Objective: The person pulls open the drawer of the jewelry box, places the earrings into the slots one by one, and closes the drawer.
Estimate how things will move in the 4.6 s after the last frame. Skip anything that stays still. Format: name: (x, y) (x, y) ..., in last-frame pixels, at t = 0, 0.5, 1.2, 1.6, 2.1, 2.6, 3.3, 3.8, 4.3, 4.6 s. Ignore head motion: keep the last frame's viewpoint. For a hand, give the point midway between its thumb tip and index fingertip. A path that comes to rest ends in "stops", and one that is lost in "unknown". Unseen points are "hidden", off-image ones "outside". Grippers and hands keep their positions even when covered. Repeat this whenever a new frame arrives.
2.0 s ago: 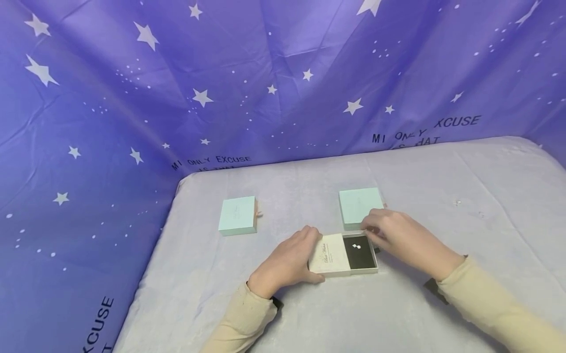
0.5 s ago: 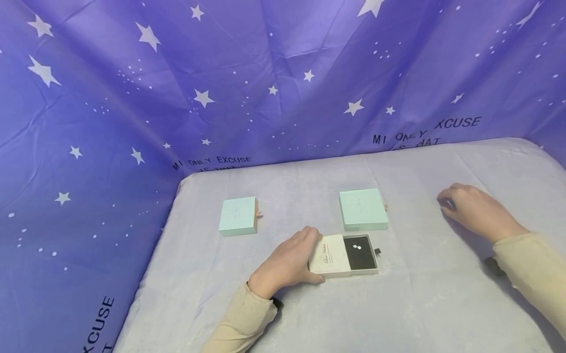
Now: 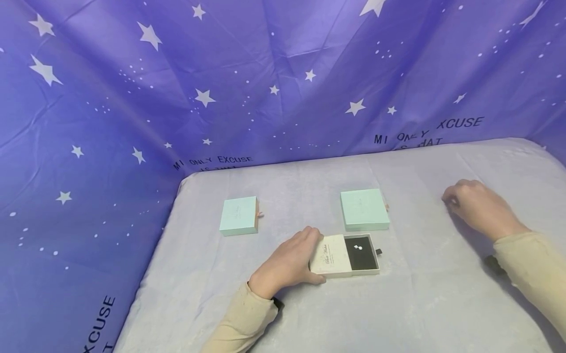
small white earring: hidden hidden hidden hidden hidden (432, 211) (414, 208) (410, 214) (402, 216) (393, 221)
right hand: (458, 203) (463, 203) (454, 207) (450, 214) (453, 219) (445, 215) (429, 208) (423, 216) (416, 218) (406, 222)

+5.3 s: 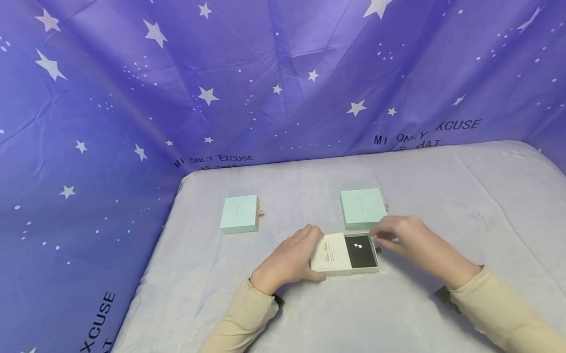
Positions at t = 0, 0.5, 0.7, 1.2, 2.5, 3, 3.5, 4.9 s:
small white earring: (371, 237) (359, 248) hidden hidden hidden hidden (359, 259) (359, 259)
right hand: (381, 240) (369, 252) (366, 254) (372, 261) (366, 266) (366, 264) (370, 243) (385, 253)

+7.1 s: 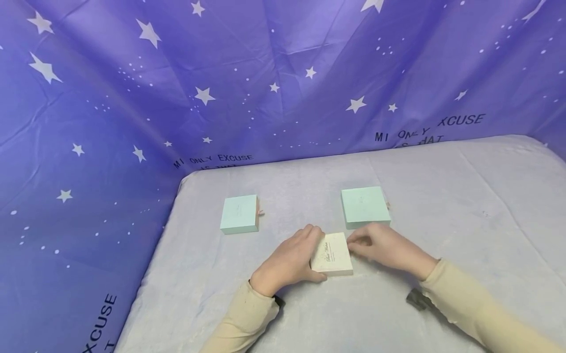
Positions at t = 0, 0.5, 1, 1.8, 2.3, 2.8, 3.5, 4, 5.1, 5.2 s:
cream jewelry box with drawer: (332, 254) (331, 253) (331, 254) (313, 219) stops
right hand: (355, 249) (347, 246) (344, 256) (326, 221) (323, 218) (314, 214) (285, 209) (263, 214) stops

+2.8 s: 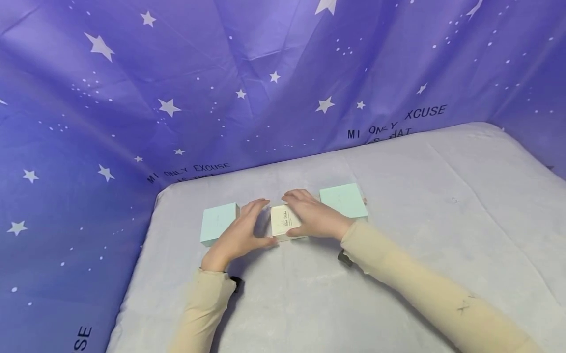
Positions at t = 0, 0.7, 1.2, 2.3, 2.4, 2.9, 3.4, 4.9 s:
mint green jewelry box with drawer: (218, 224) (218, 224) (222, 222) (221, 219) (221, 219) (227, 222) (241, 227) (305, 249)
left hand: (279, 221) (235, 220) (223, 223) (223, 222) (223, 222) (230, 224) (245, 230) (304, 251)
right hand: (291, 216) (262, 214) (241, 221) (239, 219) (240, 218) (248, 223) (263, 226) (332, 249)

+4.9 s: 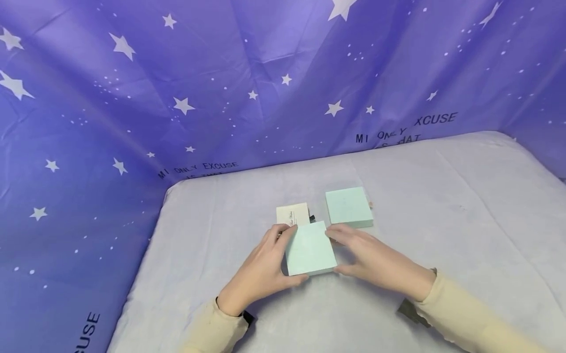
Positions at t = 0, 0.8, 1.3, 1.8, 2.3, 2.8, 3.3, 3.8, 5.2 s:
mint green jewelry box with drawer: (310, 249) (322, 260) (322, 261) (321, 261) (322, 261) (328, 260) (333, 260) stops
left hand: (309, 252) (323, 263) stops
right hand: (337, 250) (350, 264) (351, 254) (351, 259) (351, 262) (366, 259) (378, 257) (382, 256) (433, 218)

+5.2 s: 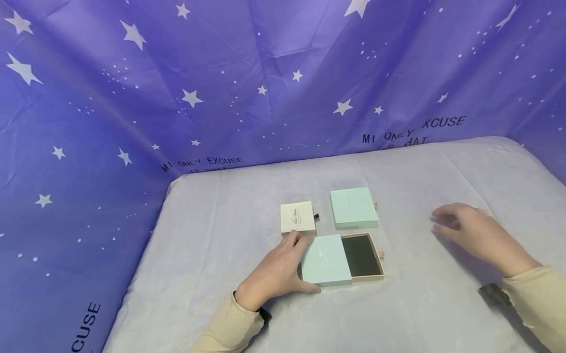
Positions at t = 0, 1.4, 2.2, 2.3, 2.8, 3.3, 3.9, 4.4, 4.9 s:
right hand: (440, 221) (477, 212) (482, 213) (481, 213) (479, 219) (477, 214) (475, 222) (474, 220) (474, 217)

